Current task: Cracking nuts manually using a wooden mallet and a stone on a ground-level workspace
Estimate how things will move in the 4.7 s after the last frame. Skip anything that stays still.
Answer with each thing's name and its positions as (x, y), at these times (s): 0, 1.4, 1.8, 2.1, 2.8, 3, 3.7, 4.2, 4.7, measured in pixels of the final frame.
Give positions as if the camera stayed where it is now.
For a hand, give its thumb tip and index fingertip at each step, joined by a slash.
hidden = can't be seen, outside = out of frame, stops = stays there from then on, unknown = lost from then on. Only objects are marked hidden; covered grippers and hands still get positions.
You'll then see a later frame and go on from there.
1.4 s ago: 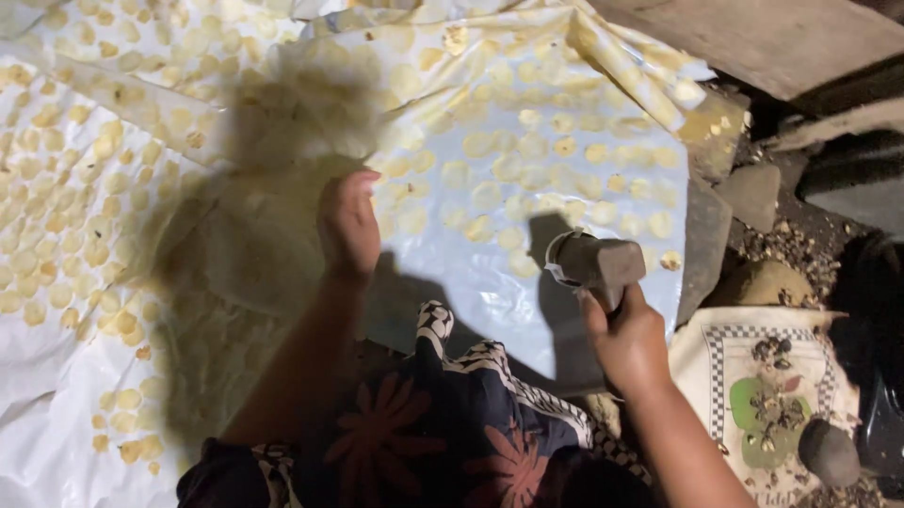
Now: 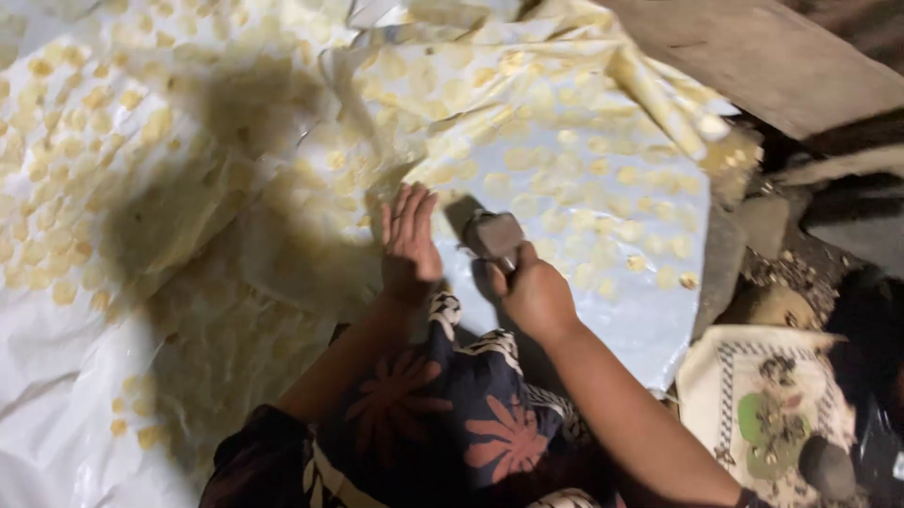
short-handled mallet: (494, 241) (601, 274) (601, 274) (601, 274) (621, 272) (643, 269) (663, 289) stops
white plastic sheet with flattened yellow chips: (537, 198) (519, 196) (501, 182) (535, 191) (537, 177) (547, 173) (541, 156) stops
left hand: (422, 224)/(433, 195) (300, 137)/(296, 138) (218, 103)/(228, 109) (386, 171)/(366, 149) (534, 190)/(543, 133) (586, 282)/(598, 232) (609, 194)/(641, 157) (688, 475)/(819, 409) (697, 427)/(744, 421)
right hand: (496, 272)/(521, 260) (706, 172)/(719, 191) (752, 207)/(753, 217) (685, 261)/(658, 263) (603, 303)/(627, 298) (620, 302)/(641, 301) (816, 385)/(835, 395) (765, 398)/(798, 367) outside

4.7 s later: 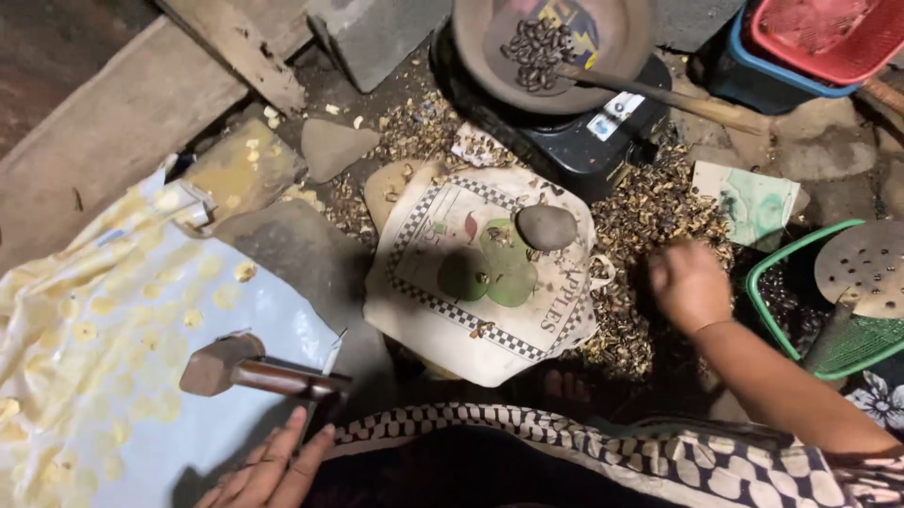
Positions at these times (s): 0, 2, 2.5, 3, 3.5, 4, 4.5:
round grey stone: (547, 227) (547, 227) (547, 227) (545, 224) (532, 253) (507, 246) (480, 264)
handful of nuts: hidden (539, 38) (460, 192) (477, 255) (482, 264) (466, 266) (454, 266)
right hand: (659, 266)/(665, 264) (546, 59)/(545, 43) (539, 58)/(533, 58) (543, 252)/(539, 202) (529, 274)/(537, 240) (504, 267)/(509, 235) (485, 284)/(473, 255)

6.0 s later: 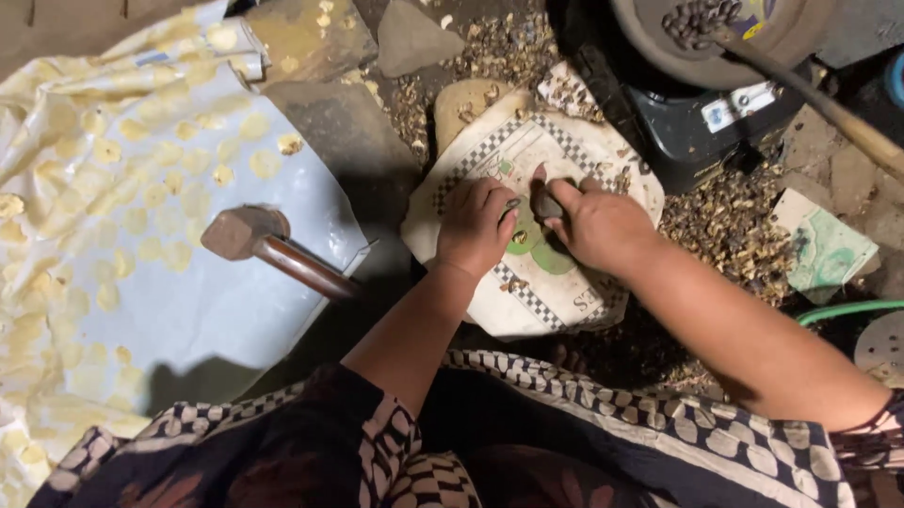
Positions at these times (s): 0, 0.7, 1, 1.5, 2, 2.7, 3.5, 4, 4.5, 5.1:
round grey stone: (548, 202) (551, 199) (547, 195) (549, 207) (535, 187) (533, 195) (529, 194) (518, 187) (507, 186) (503, 187)
handful of nuts: (511, 205) (517, 209) (519, 211) (523, 214) (527, 239) stops
left hand: (517, 212)/(512, 197) (526, 224)/(517, 194) (504, 216)/(505, 205) (524, 218)/(518, 204) (489, 210)/(491, 197) (494, 218)/(496, 204) (480, 212)/(487, 200) (492, 220)/(478, 181) (475, 204)/(471, 196) (466, 210)/(472, 198)
right hand: (551, 233)/(551, 194) (548, 219)/(556, 176) (546, 213)/(554, 176) (558, 231)/(562, 195) (536, 218)/(540, 184) (533, 217)/(538, 181) (530, 214)/(536, 179) (517, 212)/(523, 168) (510, 216)/(515, 181) (505, 214)/(505, 175)

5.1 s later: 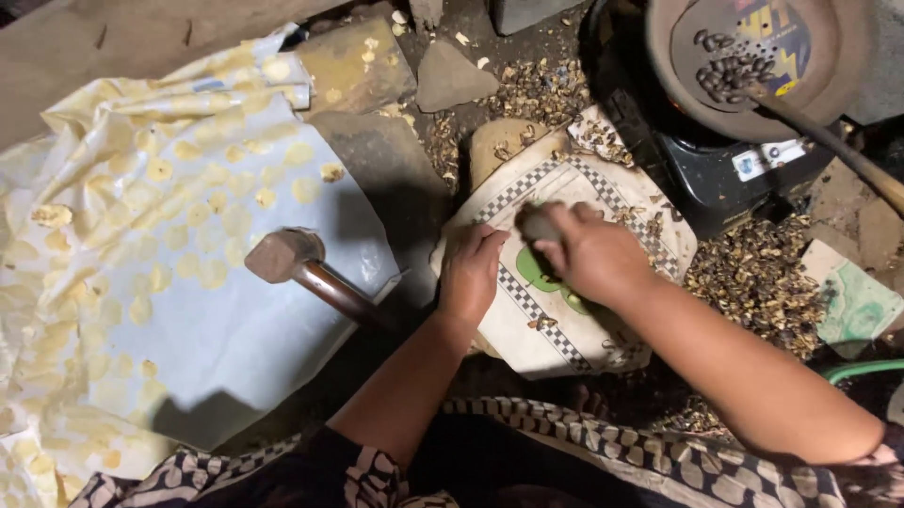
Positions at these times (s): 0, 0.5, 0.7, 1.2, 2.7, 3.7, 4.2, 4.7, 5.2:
round grey stone: (540, 224) (553, 226) (558, 231) (542, 212) (599, 203) stops
handful of nuts: (554, 279) (554, 279) (554, 279) (554, 279) (554, 279) (555, 279) (534, 268) (540, 269) (559, 278)
left hand: (499, 244)/(507, 232) (517, 242)/(510, 198) (511, 253)/(493, 214) (521, 254)/(507, 212) (552, 250)/(556, 237) (552, 249)/(545, 249) (538, 248)/(539, 261) (544, 256)/(548, 258) (559, 276)/(568, 273)
right hand: (541, 251)/(542, 212) (552, 254)/(564, 226) (562, 254)/(562, 220) (539, 231)/(551, 201) (617, 260)/(614, 252) (573, 305)/(564, 283) (602, 283)/(593, 269) (580, 296)/(580, 277) (626, 283)/(623, 273)

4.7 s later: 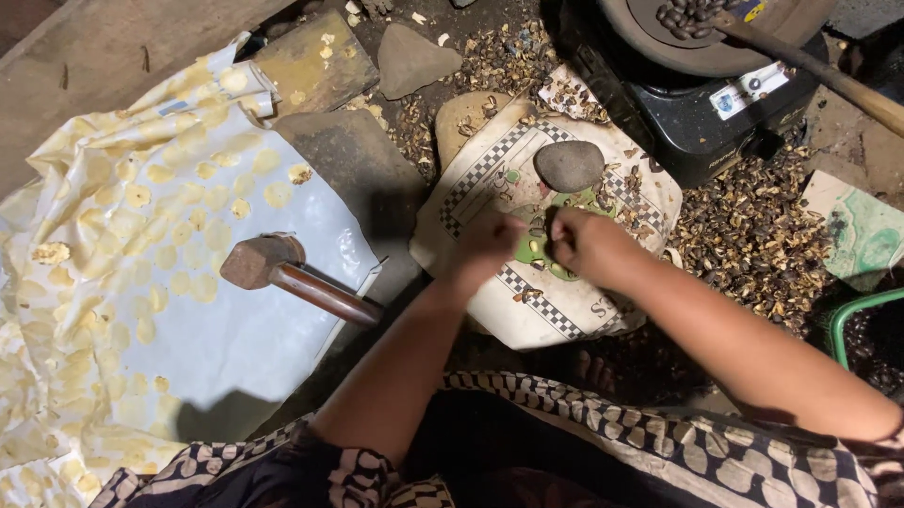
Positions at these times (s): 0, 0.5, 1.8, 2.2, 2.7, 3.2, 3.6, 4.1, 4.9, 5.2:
short-handled mallet: (285, 275) (285, 275) (294, 252) (312, 261) (256, 272) (219, 271) (241, 300) (217, 291) (159, 311) (199, 314)
handful of nuts: (516, 240) (537, 247) hidden (228, 291) (222, 302) (216, 313) (204, 324) (189, 337) (169, 348) (162, 351)
left hand: (518, 226)/(524, 228) (537, 245)/(547, 241) (259, 273)/(260, 272) (228, 296)/(209, 278) (211, 311)/(193, 302) (212, 317)/(207, 317) (194, 332)/(181, 332) (186, 340)/(179, 343) (165, 349)/(154, 354) (161, 353)/(157, 353)
right hand: (560, 262)/(559, 243) (601, 242)/(599, 233) (298, 287)/(320, 265) (308, 297)/(338, 271) (259, 304)/(282, 279) (213, 302)/(248, 282) (245, 331)/(269, 309) (216, 326)/(246, 299) (163, 348)/(193, 330) (200, 350)/(227, 319)

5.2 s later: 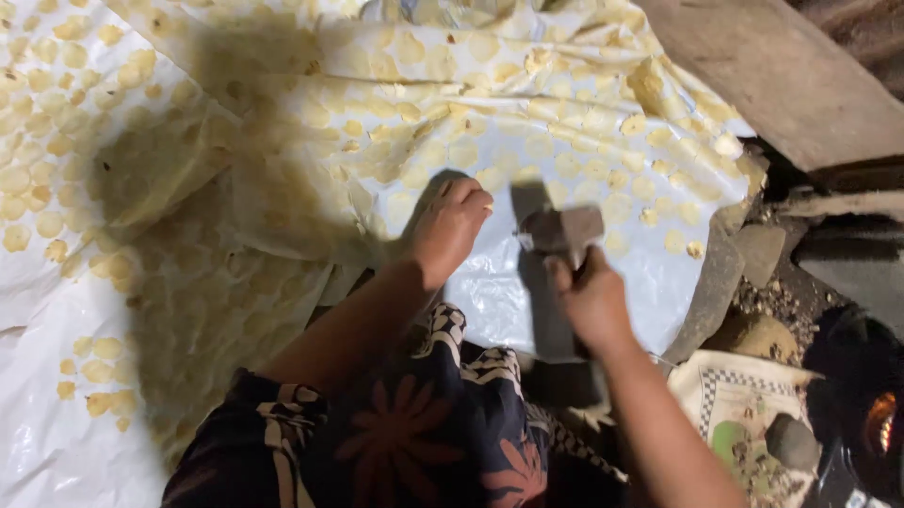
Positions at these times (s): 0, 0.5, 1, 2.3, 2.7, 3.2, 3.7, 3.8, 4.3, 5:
short-handled mallet: (564, 236) (547, 209) (563, 209) (532, 190) (470, 184) (483, 192) (593, 230) (484, 244) (508, 227) (542, 243)
handful of nuts: (487, 207) (478, 208) (469, 209) hidden (422, 204) (427, 209) hidden hidden hidden hidden
left hand: (490, 210)/(487, 206) (493, 209)/(501, 192) (471, 215)/(469, 205) (457, 198)/(447, 191) (417, 211)/(416, 190) (427, 216)/(426, 202) (453, 219)/(445, 219) (414, 224)/(411, 204) (440, 242)/(445, 229) (413, 271)/(416, 248)
right hand: (549, 264)/(574, 263) (534, 241)/(565, 235) (546, 236)/(575, 232) (521, 215)/(535, 222) (476, 213)/(497, 212) (476, 221)/(507, 210) (550, 258)/(550, 251) (480, 271)/(511, 263) (502, 258)/(525, 263) (532, 276)/(560, 280)

